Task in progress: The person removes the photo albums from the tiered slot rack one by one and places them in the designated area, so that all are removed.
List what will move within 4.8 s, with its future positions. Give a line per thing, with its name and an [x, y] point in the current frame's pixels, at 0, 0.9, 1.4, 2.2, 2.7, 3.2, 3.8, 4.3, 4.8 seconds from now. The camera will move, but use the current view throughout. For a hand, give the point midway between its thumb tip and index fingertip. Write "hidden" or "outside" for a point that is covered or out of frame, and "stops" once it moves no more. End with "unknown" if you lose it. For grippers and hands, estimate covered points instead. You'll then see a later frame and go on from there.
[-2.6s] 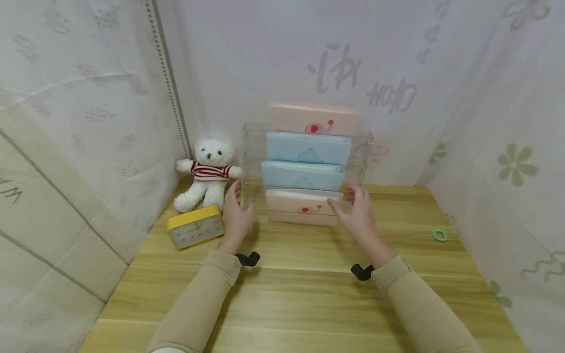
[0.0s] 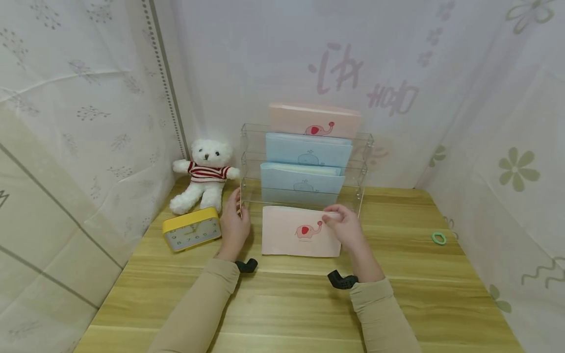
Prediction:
pink elephant photo album: [301, 231] [301, 258] [302, 281] [300, 286] stops
right hand: [319, 214] [318, 241] [313, 259] [316, 265] [319, 213] [336, 175] [319, 171] [308, 174] [312, 168]

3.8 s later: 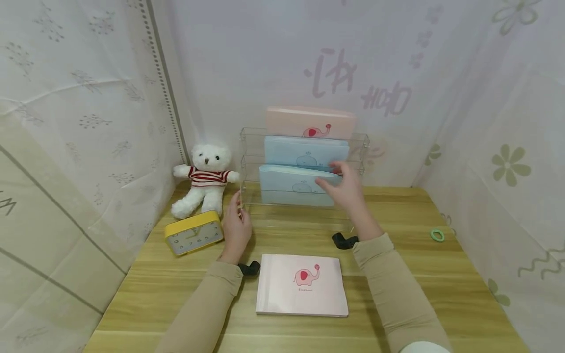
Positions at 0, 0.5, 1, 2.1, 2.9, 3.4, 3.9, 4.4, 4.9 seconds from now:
pink elephant photo album: [302, 285] [302, 285] [302, 285] [302, 285] [302, 285] [302, 299] [301, 303] [303, 307] [303, 311]
blue whale photo album: [300, 185] [299, 186] [299, 181] [300, 221] [299, 233] [298, 241] [298, 244] [302, 249] [300, 253]
right hand: [317, 172] [306, 175] [311, 169] [312, 206] [308, 217] [307, 227] [309, 230] [311, 233] [309, 237]

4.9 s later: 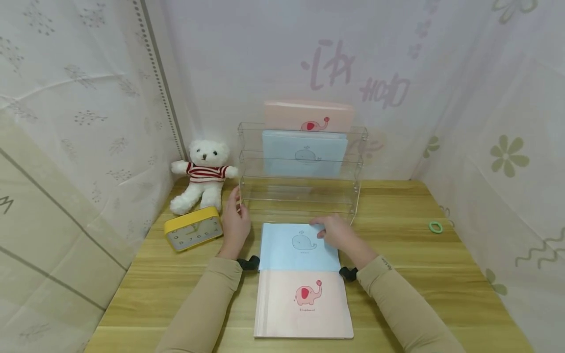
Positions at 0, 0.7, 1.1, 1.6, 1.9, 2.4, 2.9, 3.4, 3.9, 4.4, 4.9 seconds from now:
blue whale photo album: [304, 154] [304, 154] [304, 154] [304, 154] [304, 154] [303, 155] [307, 146] [348, 152] [401, 178] [404, 188] [381, 194]
right hand: [308, 231] [310, 216] [327, 170] [335, 141] [329, 139] [320, 142] [325, 137] [379, 155] [430, 199] [424, 210] [395, 208]

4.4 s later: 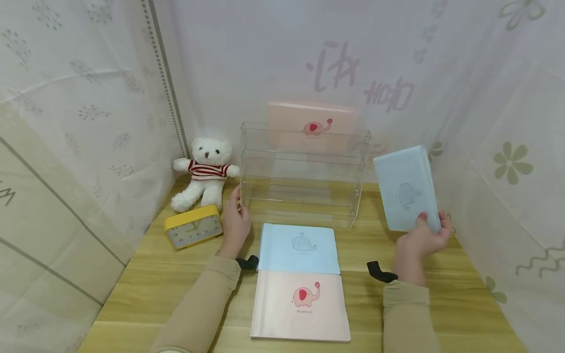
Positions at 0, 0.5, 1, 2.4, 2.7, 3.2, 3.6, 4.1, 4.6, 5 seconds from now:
blue whale photo album: [406, 190] [383, 196] [376, 201] [371, 203] [371, 204] [371, 206] [370, 207] [369, 208] [352, 215] [352, 215]
right hand: [426, 213] [397, 210] [389, 206] [387, 212] [387, 213] [386, 217] [384, 221] [383, 221] [376, 170] [348, 112]

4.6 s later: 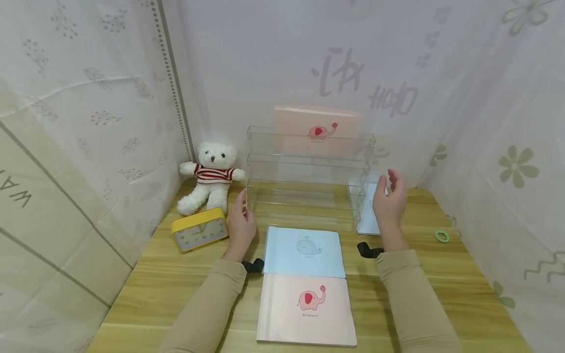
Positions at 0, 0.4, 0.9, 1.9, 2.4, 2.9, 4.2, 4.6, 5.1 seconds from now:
pink elephant photo album: [317, 131] [317, 131] [313, 131] [320, 117] [339, 193] [366, 223] [388, 249] [386, 250] [384, 254]
right hand: [381, 173] [353, 116] [322, 107] [345, 104] [362, 184] [390, 217] [398, 232] [393, 231] [387, 233]

